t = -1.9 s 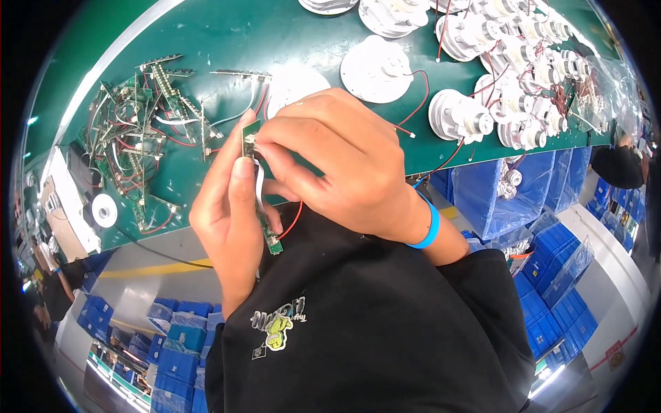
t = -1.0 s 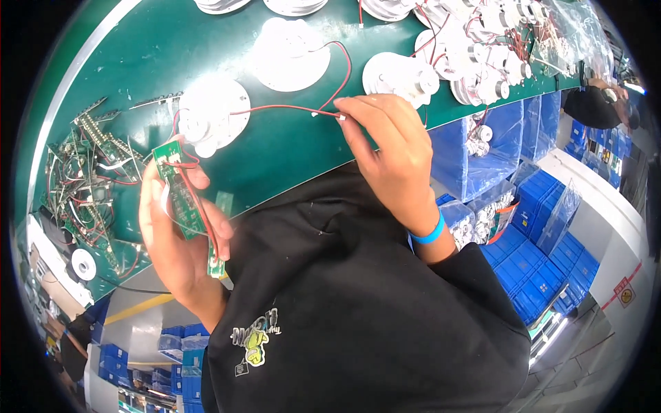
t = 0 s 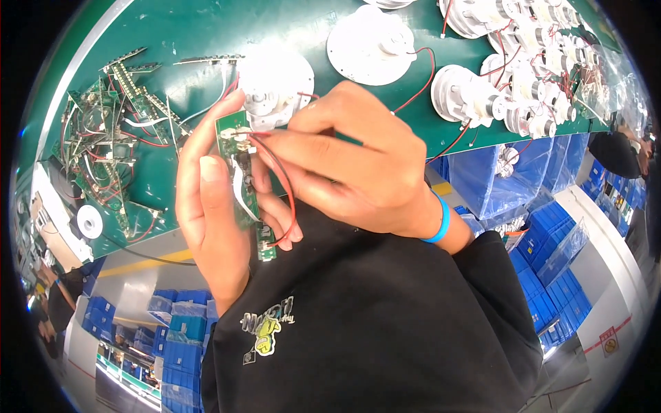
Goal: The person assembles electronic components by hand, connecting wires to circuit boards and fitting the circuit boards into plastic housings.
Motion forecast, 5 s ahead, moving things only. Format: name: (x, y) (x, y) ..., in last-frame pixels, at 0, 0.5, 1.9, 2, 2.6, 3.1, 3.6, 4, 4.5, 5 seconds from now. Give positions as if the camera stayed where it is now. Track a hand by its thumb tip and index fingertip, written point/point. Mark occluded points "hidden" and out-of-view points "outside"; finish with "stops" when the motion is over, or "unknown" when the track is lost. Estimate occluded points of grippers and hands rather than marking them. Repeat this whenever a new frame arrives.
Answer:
green circuit board set with wires: (244, 178) (231, 175) (202, 169) (202, 171) (201, 162) (155, 177) hidden (92, 27) stops
round white motor housing: outside outside outside outside outside outside outside outside outside (258, 107)
red and black connector wire: hidden hidden hidden hidden hidden hidden hidden (553, 116) (530, 86) hidden
left hand: (200, 144)/(233, 97) (204, 160)/(227, 102) (218, 173)/(202, 111) (219, 173)/(203, 113) (215, 165)/(200, 112) (144, 185)/(139, 133) unknown
right hand: (282, 160)/(281, 150) (279, 165)/(279, 156) (280, 129)/(279, 162) (281, 130)/(278, 162) (275, 139)/(276, 157) (266, 202)/(213, 158) (556, 105)/(557, 107) (560, 131)/(561, 131) (534, 95)/(539, 96) (478, 199)/(468, 189)

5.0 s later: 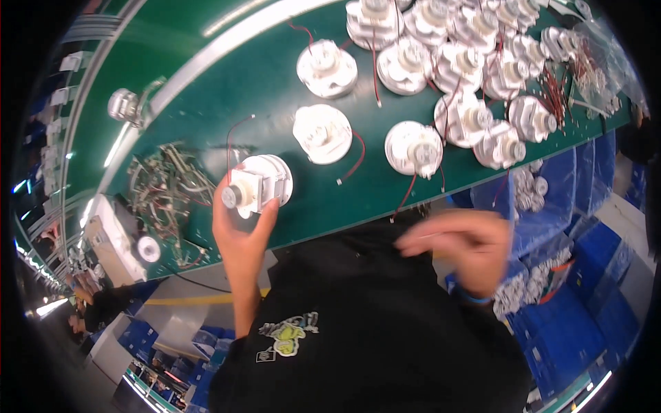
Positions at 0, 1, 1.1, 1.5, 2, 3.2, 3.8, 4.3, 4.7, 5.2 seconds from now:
round white motor housing: (258, 184) (269, 202) (268, 202) (280, 199) (294, 192) stops
green circuit board set with wires: (196, 157) (196, 157) (196, 157) (196, 157) (196, 157) (232, 188) (271, 205) (279, 212) (282, 218) (288, 222)
left hand: (271, 200)/(238, 170) (290, 219)/(245, 180) (291, 219)/(245, 180) (314, 217)/(265, 171) (228, 216)/(218, 190) (186, 184)/(196, 155) (240, 206)/(241, 172) (250, 208)/(246, 177) (244, 207)/(246, 178) (254, 207)/(255, 180)
right hand: (424, 237)/(413, 229) (291, 213)/(295, 211) (290, 215)/(294, 215) (307, 207)/(310, 202) (279, 180)/(272, 164) (269, 188)/(261, 186) (279, 208)/(272, 194) (277, 214)/(273, 202) (269, 208)/(271, 202) (273, 209)/(273, 203)

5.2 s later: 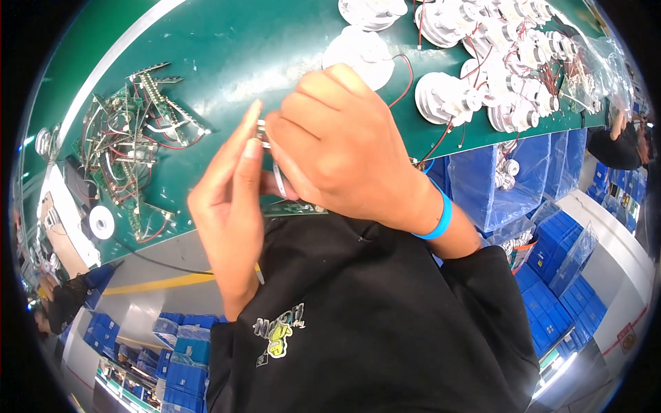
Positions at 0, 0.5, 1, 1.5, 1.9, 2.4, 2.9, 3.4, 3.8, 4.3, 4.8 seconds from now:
round white motor housing: (313, 124) (313, 124) (313, 124) (313, 124) (313, 124) (313, 124) (285, 101) outside outside (112, 18) (112, 18)
green circuit board set with wires: (275, 176) (241, 184) (289, 202) (299, 204) (296, 210) (295, 210) (275, 132) hidden hidden hidden outside
round white motor housing: hidden hidden hidden hidden hidden hidden hidden outside outside hidden (241, 89)
red and black connector wire: hidden (359, 143) (373, 139) (327, 151) (327, 156) (326, 153) hidden hidden hidden hidden hidden
red and black connector wire: hidden hidden hidden hidden hidden hidden hidden hidden hidden (532, 101) (592, 118)
left hand: (256, 140)/(256, 109) (208, 138)/(224, 106) (255, 160)/(263, 115) (273, 180)/(261, 124) (273, 186)/(255, 132) (270, 182)/(252, 128) (285, 143)/(232, 78) unknown
right hand: (283, 143)/(288, 133) (382, 159)/(382, 141) (333, 180)/(335, 168) (309, 167)/(307, 158) (303, 171)/(305, 179) (306, 165)/(316, 179) (375, 185)/(370, 123) (528, 89)/(536, 88) (537, 113)/(544, 115) (522, 110)/(529, 111) (587, 128)/(588, 127)

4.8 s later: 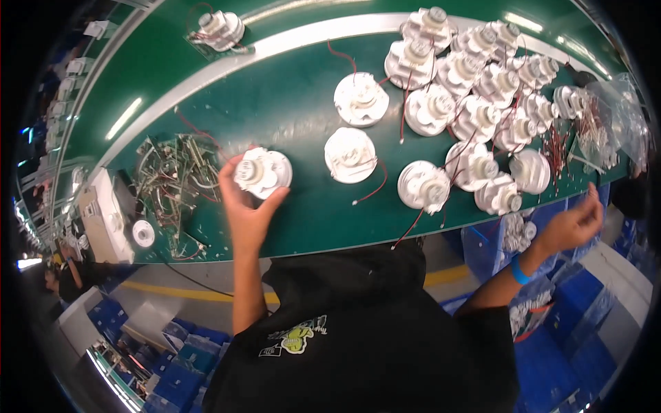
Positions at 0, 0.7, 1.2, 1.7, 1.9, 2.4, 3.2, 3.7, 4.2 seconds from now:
round white motor housing: (262, 172) (271, 188) (273, 189) (283, 194) (294, 194) stops
green circuit board set with wires: hidden hidden hidden hidden hidden hidden (240, 207) (239, 197) (197, 217)
red and black connector wire: (596, 182) (304, 205) (315, 212) (328, 218) (345, 221) (283, 194) hidden hidden hidden
left hand: (285, 190)/(242, 155) (286, 214)/(255, 159) (287, 214)/(254, 165) (313, 221)/(267, 175) (289, 243)/(265, 190) (232, 214)/(224, 199) (220, 230)/(206, 193) (206, 212)/(209, 194) (147, 228)/(169, 197)
right hand: (589, 194)/(592, 192) (289, 200)/(293, 200) (288, 206)/(292, 202) (307, 206)/(310, 203) (329, 220)/(329, 204) (292, 161)/(291, 126) (299, 200)/(302, 181) (290, 188)/(287, 176) (289, 186)/(282, 181)

